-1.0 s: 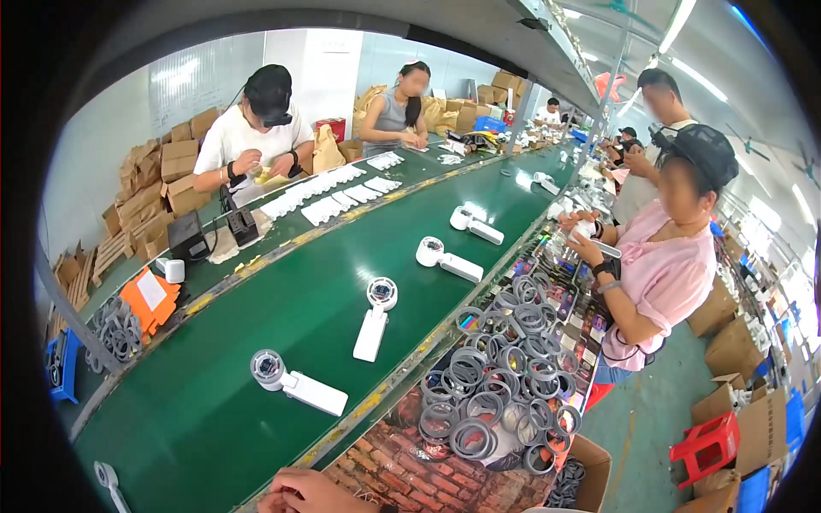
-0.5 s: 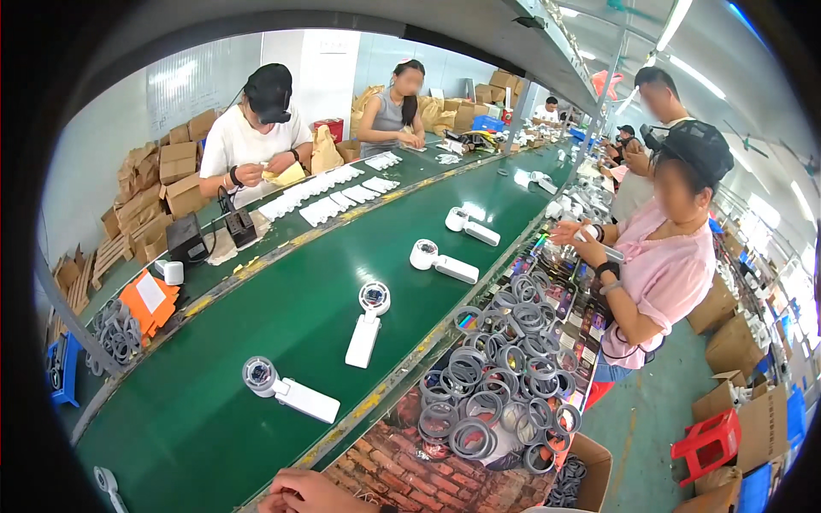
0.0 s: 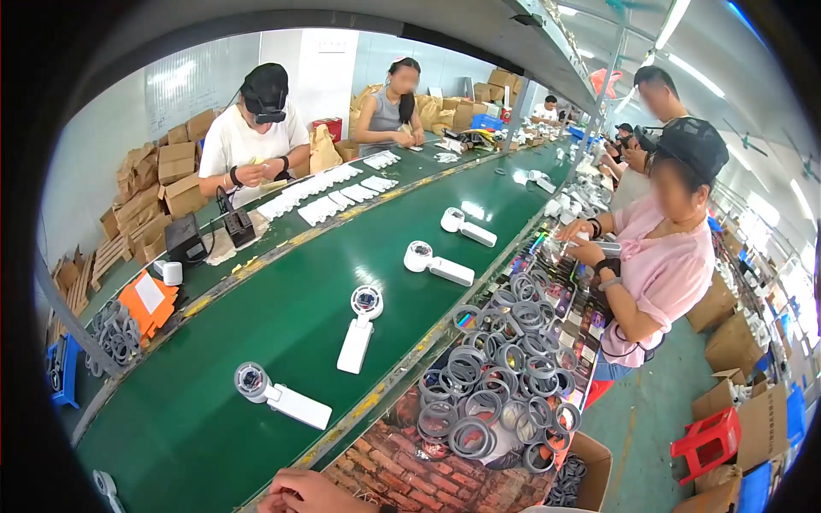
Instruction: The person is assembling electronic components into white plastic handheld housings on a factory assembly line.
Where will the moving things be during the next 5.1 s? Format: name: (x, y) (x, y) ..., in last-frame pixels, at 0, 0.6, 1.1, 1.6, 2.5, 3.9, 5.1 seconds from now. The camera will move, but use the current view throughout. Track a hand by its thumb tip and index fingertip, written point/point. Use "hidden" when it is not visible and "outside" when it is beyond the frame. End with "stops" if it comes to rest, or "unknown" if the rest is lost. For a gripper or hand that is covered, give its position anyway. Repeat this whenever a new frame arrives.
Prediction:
white handheld fan housing: (359, 330) (359, 330) (359, 330) (359, 330) (359, 330) outside outside
right hand: (283, 496)/(278, 492) (289, 495)/(283, 491) (295, 491)/(286, 486) (297, 457)/(288, 457) (442, 373)/(414, 361) outside outside

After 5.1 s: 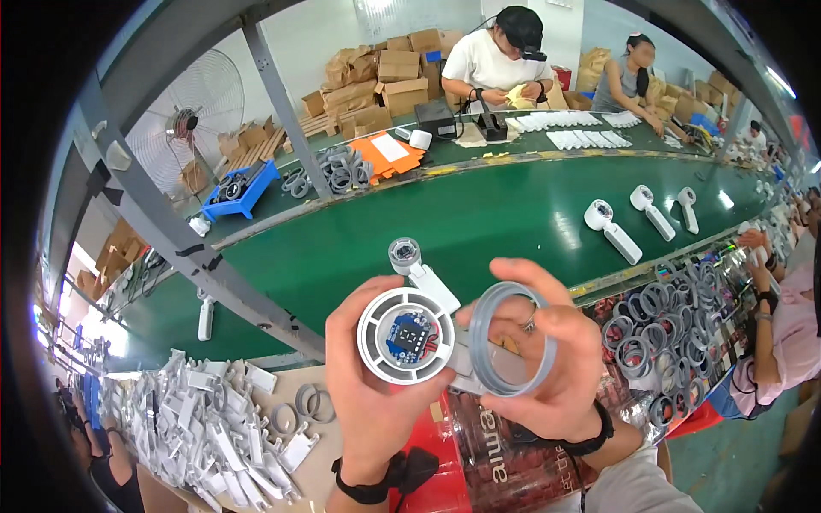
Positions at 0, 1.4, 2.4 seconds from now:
white handheld fan housing: (434, 349) (434, 343) (415, 386)
gray plastic ring: (512, 339) (455, 347) (384, 318)
left hand: (455, 368)/(384, 289) (461, 343)/(434, 298) (366, 324)/(356, 275)
right hand: (480, 405)/(526, 305) (467, 384)/(451, 311) (431, 384)/(404, 359)

